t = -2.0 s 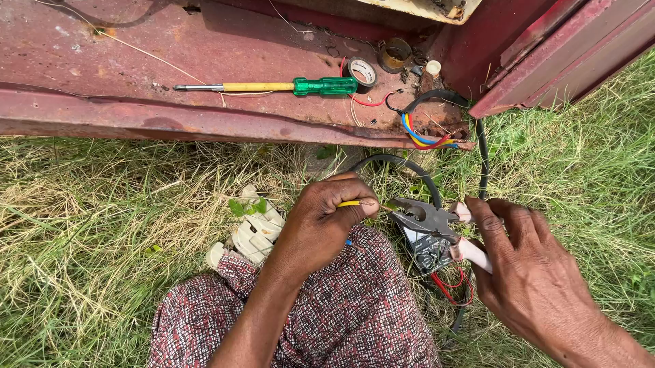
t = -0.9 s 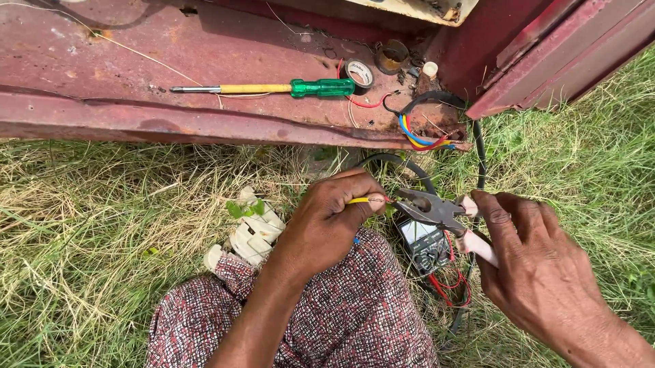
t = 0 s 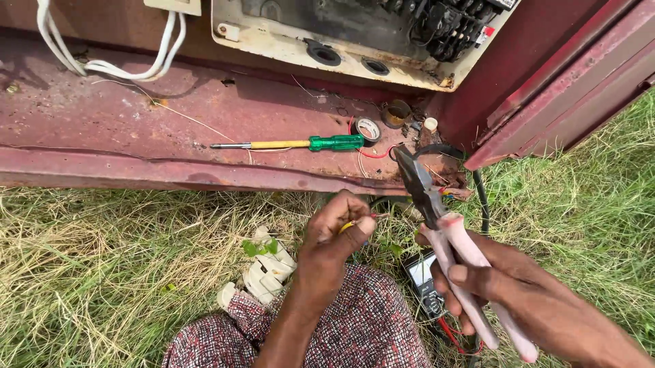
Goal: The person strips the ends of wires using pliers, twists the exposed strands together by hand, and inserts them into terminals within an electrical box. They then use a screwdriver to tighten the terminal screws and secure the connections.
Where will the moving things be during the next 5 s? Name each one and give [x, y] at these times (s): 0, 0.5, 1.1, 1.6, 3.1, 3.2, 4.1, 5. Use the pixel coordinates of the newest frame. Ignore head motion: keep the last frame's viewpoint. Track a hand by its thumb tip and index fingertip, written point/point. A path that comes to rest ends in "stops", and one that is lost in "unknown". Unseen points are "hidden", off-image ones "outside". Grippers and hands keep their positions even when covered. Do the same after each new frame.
pink-handled pliers: [442, 225] [294, 105] [292, 112] [285, 85] stops
black cable with red, yellow and blue wire ends: [350, 225] [334, 219] [383, 196] [434, 160] [336, 115] [335, 110] [335, 95] [328, 87]
left hand: [372, 222]/[368, 226] [349, 226]/[346, 220] [379, 204]/[389, 187] [449, 169]/[461, 177] [311, 100]/[315, 93] [312, 105]/[314, 92] [322, 91]/[336, 91] [313, 89]/[320, 83]
right hand: [451, 264]/[437, 248] [331, 139]/[321, 92] [330, 137]/[309, 112] [453, 174]/[420, 174] [354, 122]/[349, 134] [353, 122]/[351, 133] [348, 111]/[344, 125] [355, 85]/[361, 84]

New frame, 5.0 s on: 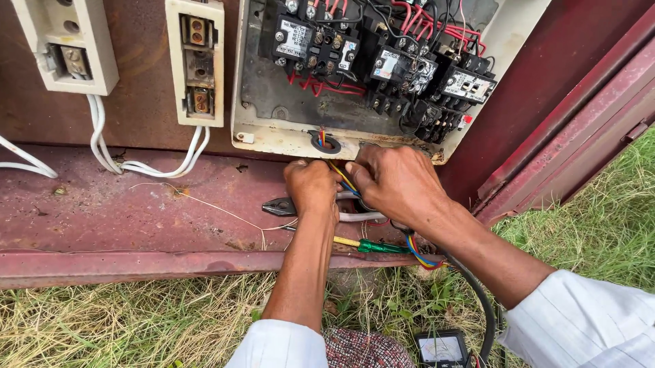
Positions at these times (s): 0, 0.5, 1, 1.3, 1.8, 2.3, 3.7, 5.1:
black cable with red, yellow and blue wire ends: [334, 167] [330, 147] [320, 141] [325, 146] [321, 148] [348, 134] [331, 128] [340, 140]
left hand: [321, 166]/[326, 161] [339, 172]/[345, 174] [342, 165]/[352, 162] [359, 164]/[364, 167] [364, 179]/[365, 166] [330, 147]/[331, 134] [326, 138]/[326, 128] [339, 144]/[343, 132]
right hand: [358, 169]/[363, 165] [328, 136]/[333, 128] [312, 126]/[314, 117] [321, 137]/[320, 126] [335, 154]/[331, 143] [366, 151]/[361, 120] [424, 208]/[438, 209] [397, 203]/[397, 209]

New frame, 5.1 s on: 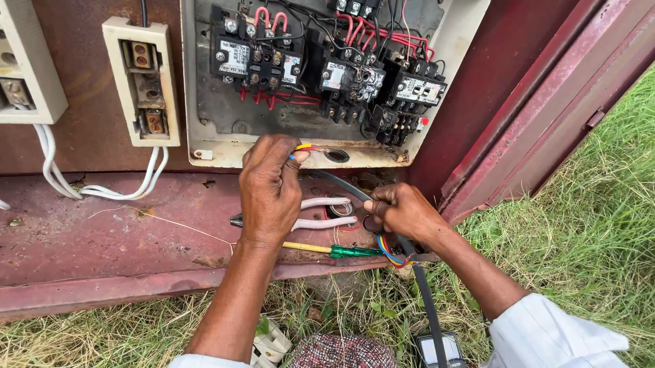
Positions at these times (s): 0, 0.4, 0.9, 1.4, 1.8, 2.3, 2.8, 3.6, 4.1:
green and yellow screwdriver: [318, 248] [318, 248] [318, 248] [315, 250] [317, 251] [355, 203] [433, 179] [389, 121] [407, 138]
black cable with red, yellow and blue wire ends: [301, 149] [287, 139] [287, 136] [290, 134] [307, 132] [321, 135] [331, 146] [336, 157] [324, 148]
left hand: [296, 154]/[297, 143] [281, 146]/[286, 138] [280, 149]/[285, 138] [280, 150]/[286, 131] [292, 147]/[298, 126] [315, 143]/[320, 130] [329, 150]/[332, 135] [331, 159]/[335, 152] [321, 154]/[322, 129]
right hand: [365, 205]/[368, 211] [372, 202]/[377, 220] [359, 206]/[370, 210] [353, 243]/[343, 236] [343, 251]/[343, 244] [379, 204]/[387, 201] [444, 198]/[433, 199] [350, 143]/[352, 138] [367, 155]/[374, 161]

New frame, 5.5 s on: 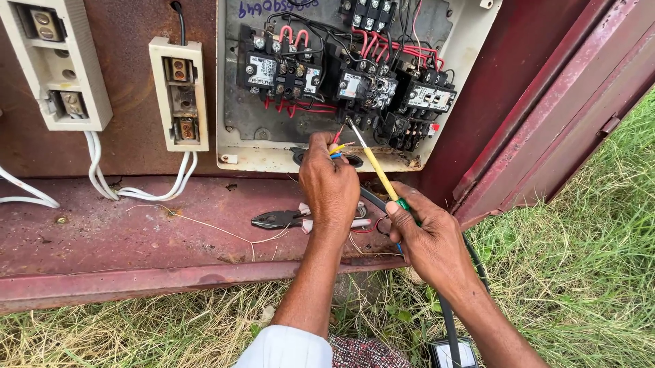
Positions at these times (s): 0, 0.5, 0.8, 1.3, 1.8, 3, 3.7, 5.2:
green and yellow screwdriver: [385, 181] [369, 200] [343, 196] [323, 203] [343, 176] [376, 182] [378, 184] [420, 177]
black cable with red, yellow and blue wire ends: [336, 148] [318, 156] [309, 145] [296, 131] [326, 165] [337, 180] [338, 180] [320, 141]
left hand: [336, 158]/[333, 140] [326, 153]/[327, 151] [316, 147]/[323, 139] [307, 131]/[310, 133] [340, 173]/[340, 173] [345, 194]/[350, 183] [347, 195]/[347, 187] [328, 156]/[329, 141]
right hand: [390, 206]/[393, 188] [382, 220]/[379, 224] [353, 217]/[345, 211] [345, 245]/[345, 270] [344, 166]/[349, 164] [404, 191]/[396, 158] [408, 197]/[404, 172] [459, 189]/[450, 187]

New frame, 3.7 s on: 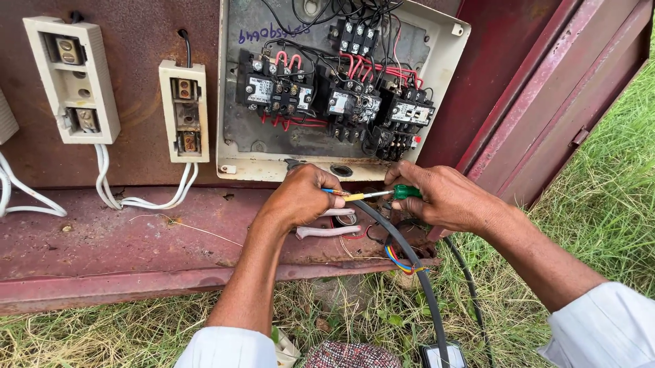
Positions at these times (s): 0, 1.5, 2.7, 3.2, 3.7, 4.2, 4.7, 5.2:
green and yellow screwdriver: [370, 194] [408, 187] [400, 186] [396, 186] [383, 191] [386, 183] [380, 189] [379, 197]
black cable with red, yellow and blue wire ends: [334, 191] [317, 155] [330, 155] [328, 156] [330, 155] [327, 151] [331, 156] [332, 155]
left hand: [342, 205]/[342, 198] [324, 169]/[326, 155] [328, 161]/[328, 144] [330, 160]/[328, 152] [330, 157]/[334, 159] [325, 157]/[331, 155] [348, 151]/[343, 144] [349, 151]/[341, 143]
right hand: [397, 205]/[393, 183] [443, 198]/[435, 196] [422, 209]/[426, 198] [414, 207]/[422, 194] [396, 212]/[390, 205] [393, 199]/[396, 184] [395, 209]/[382, 202] [391, 206]/[374, 207]

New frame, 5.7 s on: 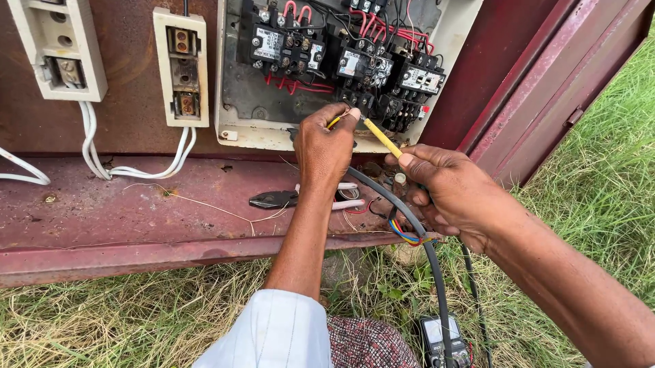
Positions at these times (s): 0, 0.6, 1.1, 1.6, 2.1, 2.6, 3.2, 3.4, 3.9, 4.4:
green and yellow screwdriver: [392, 148] [388, 125] [387, 119] [398, 121] [402, 129] [403, 133] [401, 134] stops
black cable with red, yellow and blue wire ends: [337, 121] [327, 116] [326, 115] [325, 116] [326, 117] [333, 122] [334, 125] [330, 121] [322, 116] [326, 113]
left hand: [356, 111]/[343, 106] [329, 121]/[332, 123] [321, 125]/[324, 115] [327, 123]/[328, 110] [327, 124]/[330, 117] [355, 117]/[344, 113] [360, 116]/[347, 107] [347, 123]/[344, 120] [321, 120]/[320, 116] [326, 124]/[333, 116]
right hand: [402, 159]/[385, 166] [401, 141]/[415, 141] [412, 159]/[418, 139] [416, 154]/[417, 131] [413, 141]/[435, 137] [417, 140]/[430, 140] [412, 144]/[426, 142] [404, 146]/[421, 138] [401, 148]/[422, 137] [398, 147]/[422, 143]

